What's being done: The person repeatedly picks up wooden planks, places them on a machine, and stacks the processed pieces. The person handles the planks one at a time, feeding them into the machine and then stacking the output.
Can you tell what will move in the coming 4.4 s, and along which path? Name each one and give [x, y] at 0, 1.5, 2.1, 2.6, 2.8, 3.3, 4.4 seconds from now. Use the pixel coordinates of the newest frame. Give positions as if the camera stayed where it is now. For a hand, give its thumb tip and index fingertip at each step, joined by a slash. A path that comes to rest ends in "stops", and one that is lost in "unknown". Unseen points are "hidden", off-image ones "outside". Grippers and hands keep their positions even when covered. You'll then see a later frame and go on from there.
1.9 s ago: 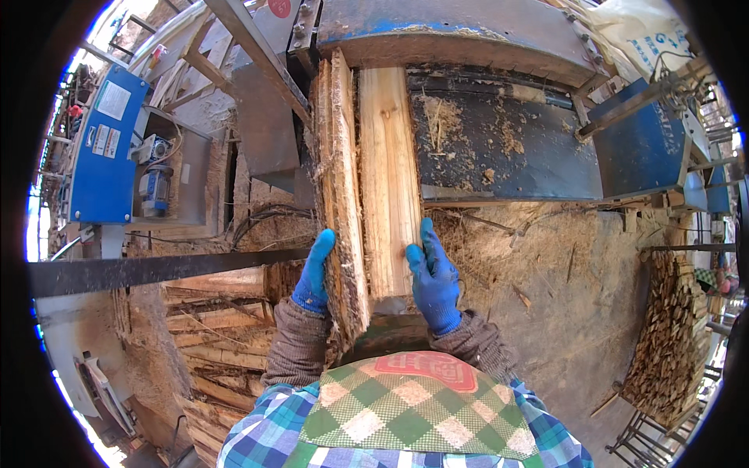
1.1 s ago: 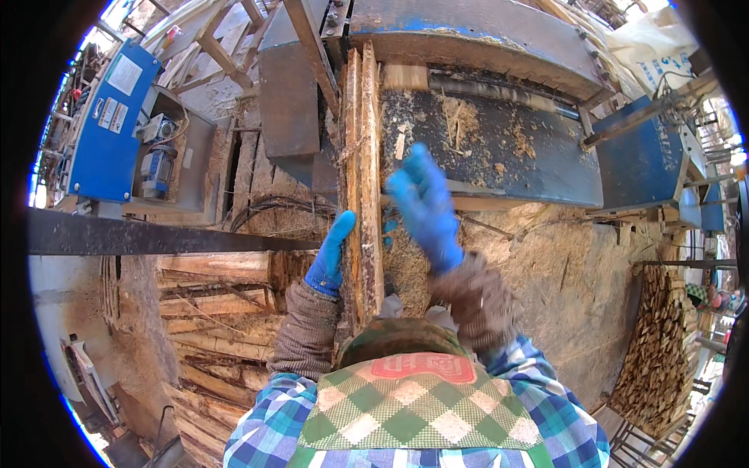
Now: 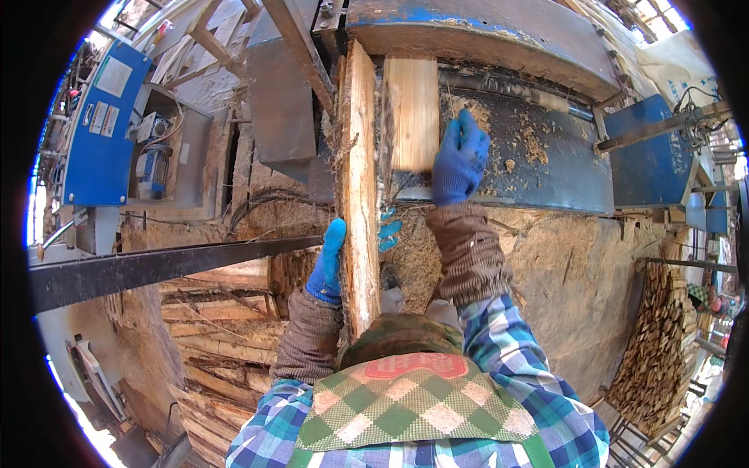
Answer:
bundle of bark-edged planks: [359, 187] [381, 196] [508, 206] [523, 166] [528, 141] hidden hidden
left hand: [333, 220]/[377, 202] [380, 217]/[352, 189] [491, 263]/[470, 225] [519, 264]/[510, 221] [526, 211]/[515, 173] [493, 203]/[466, 181] [281, 317]/[284, 304]
right hand: [452, 123]/[464, 114] [489, 120]/[499, 115] [511, 263]/[519, 241] [533, 202]/[544, 188] [551, 160]/[554, 152] [549, 134]/[553, 125] [242, 293]/[235, 268]

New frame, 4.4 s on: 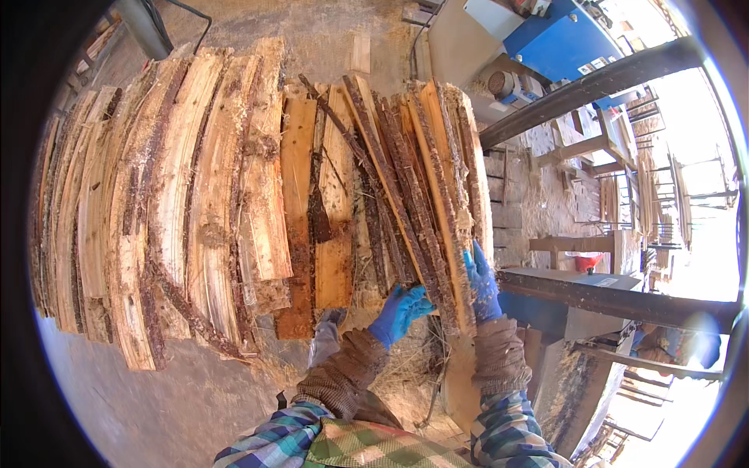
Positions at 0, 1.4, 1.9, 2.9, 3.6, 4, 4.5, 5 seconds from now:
large bundle of bark-edged planks: [424, 199] [433, 375] outside [541, 446] [548, 437] [546, 437] [542, 435] [549, 423]
orange-brown wooden plank: hidden hidden hidden [515, 452] [536, 440] [561, 429] hidden hidden
wide knotty wooden plank: hidden hidden hidden hidden hidden hidden [520, 434] [533, 421]
left hand: [417, 289]/[417, 280] [410, 349]/[426, 342] outside/[502, 452] [516, 418]/[500, 422] [521, 411]/[504, 413] [528, 404]/[515, 408] [529, 394]/[520, 401] [525, 383]/[516, 390]
right hand: [463, 257]/[474, 238] [417, 428]/[422, 410] outside outside/[477, 467] [517, 454]/[517, 454] [538, 449]/[537, 448] [479, 459]/[486, 455] [500, 445]/[505, 443]

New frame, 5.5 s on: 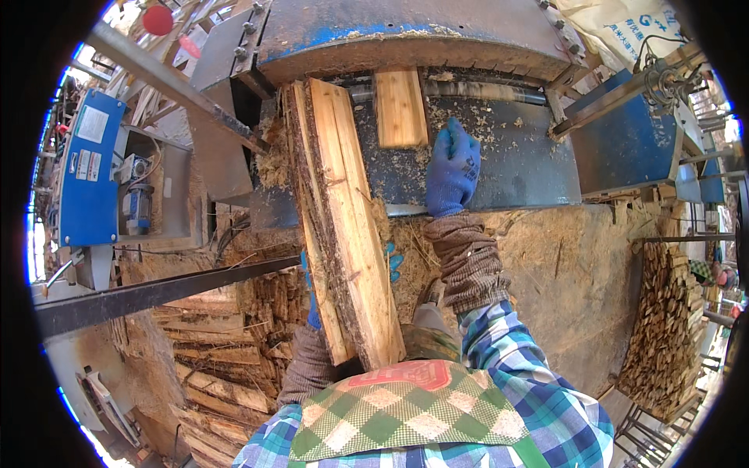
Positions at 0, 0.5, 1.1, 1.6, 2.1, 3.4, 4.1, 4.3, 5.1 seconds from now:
large bundle of bark-edged planks: [342, 222] [319, 252] [326, 219] [318, 215] [330, 238] [328, 224] [386, 230] [386, 218] [381, 211]
wide tan wooden plank: hidden [372, 245] [379, 202] [366, 122] hidden hidden hidden hidden hidden
bark-edged wooden plank: hidden hidden hidden hidden hidden hidden [476, 223] [474, 208] [462, 93]
left hand: [304, 247]/[345, 225] [278, 267]/[318, 237] [291, 253]/[326, 236] [279, 248]/[345, 235] [296, 244]/[348, 226] [316, 249]/[341, 226] [385, 249]/[400, 226] [384, 235]/[401, 214] [378, 234]/[391, 225]
right hand: [443, 131]/[454, 121] [412, 318]/[423, 285] [412, 273]/[422, 248] [414, 154]/[425, 137] [341, 334]/[357, 274] [413, 136]/[424, 123] [491, 285]/[500, 261] [497, 269]/[501, 246] [500, 144]/[508, 133]

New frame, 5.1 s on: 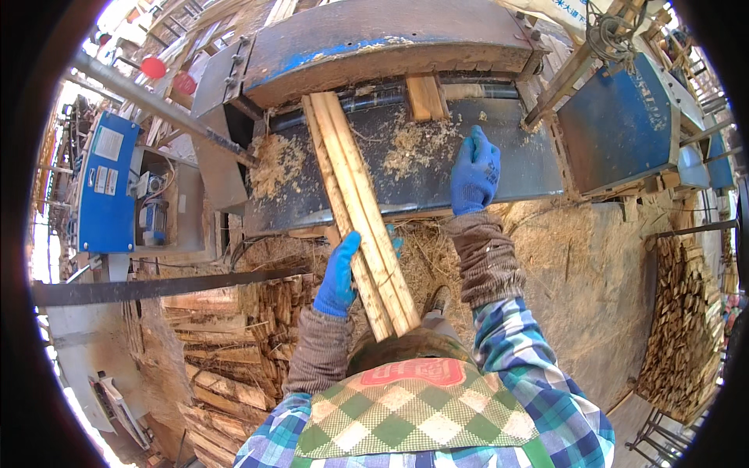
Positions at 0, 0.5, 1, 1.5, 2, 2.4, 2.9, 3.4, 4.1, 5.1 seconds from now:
large bundle of bark-edged planks: [359, 214] [368, 215] [386, 211] [381, 209] [391, 204] [445, 212] [465, 199] [457, 141] hidden hidden
narrow pale wooden plank: hidden [432, 214] [465, 194] [451, 133] hidden hidden hidden hidden hidden hidden
bundle of rough planks: hidden hidden hidden hidden hidden hidden hidden hidden [220, 431] outside
left hand: [354, 234]/[372, 228] [363, 225]/[376, 226] [383, 219]/[378, 218] [382, 229]/[377, 230] [389, 221]/[388, 220] [446, 257]/[435, 236] [486, 318]/[463, 259] [470, 227]/[450, 177] [451, 191]/[420, 163] outside/[302, 459]
right hand: [468, 141]/[476, 130] [451, 293]/[463, 269] [490, 256]/[495, 236] [477, 156]/[488, 140] [483, 146]/[490, 134] [464, 282]/[475, 258] [488, 255]/[495, 234] [485, 173]/[494, 152] [479, 125]/[483, 113] [263, 457]/[261, 434]

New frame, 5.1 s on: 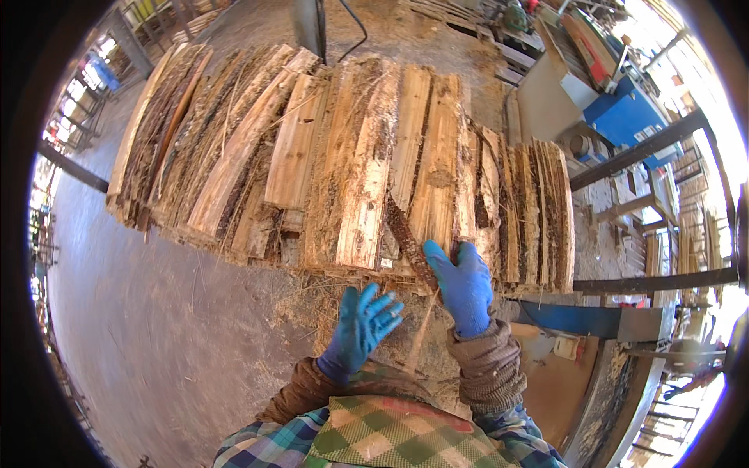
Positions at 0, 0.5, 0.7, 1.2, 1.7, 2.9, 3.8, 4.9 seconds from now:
bundle of rough planks: [439, 170] [532, 348] [612, 414] [579, 440] [592, 413] [591, 424] [597, 404] [595, 455]
rough knotty wooden plank: hidden hidden hidden [560, 440] [575, 436] hidden hidden hidden
wide pale wooden plank: hidden hidden hidden hidden hidden [573, 429] [599, 426] hidden
left hand: [346, 288]/[372, 281] [505, 346]/[521, 339] [566, 425]/[573, 407] [568, 416]/[549, 425] [592, 389]/[576, 397] [583, 413]/[584, 393] [579, 393]/[589, 374] [531, 459]/[555, 446]
right hand: [425, 250]/[455, 261] [491, 425]/[512, 400] [514, 447]/[522, 428] [529, 458]/[529, 457] [550, 452]/[550, 452] [537, 448]/[542, 449] [584, 439]/[584, 444] [548, 458]/[550, 460]

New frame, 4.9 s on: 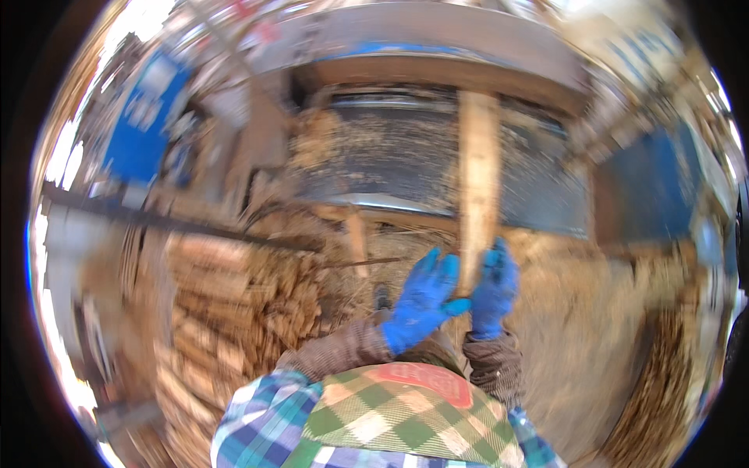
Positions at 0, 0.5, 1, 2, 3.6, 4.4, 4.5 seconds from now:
bundle of rough planks: [477, 193] [510, 118] hidden hidden hidden hidden hidden
bundle of bark-edged planks: hidden hidden hidden [238, 405] [393, 204] stops
bark-edged wooden plank: hidden hidden hidden hidden [502, 217] [508, 117] [508, 117]
left hand: [467, 303]/[458, 254] [513, 179]/[491, 148] [270, 396]/[268, 371] [238, 418]/[235, 385] [355, 208]/[406, 211] [343, 219]/[401, 224] [343, 219]/[399, 220]
right hand: [489, 252]/[503, 238] [526, 160]/[536, 147] [353, 307]/[350, 287] [315, 447]/[294, 400] [506, 276]/[502, 283] [543, 167]/[553, 164] [539, 171]/[548, 167]

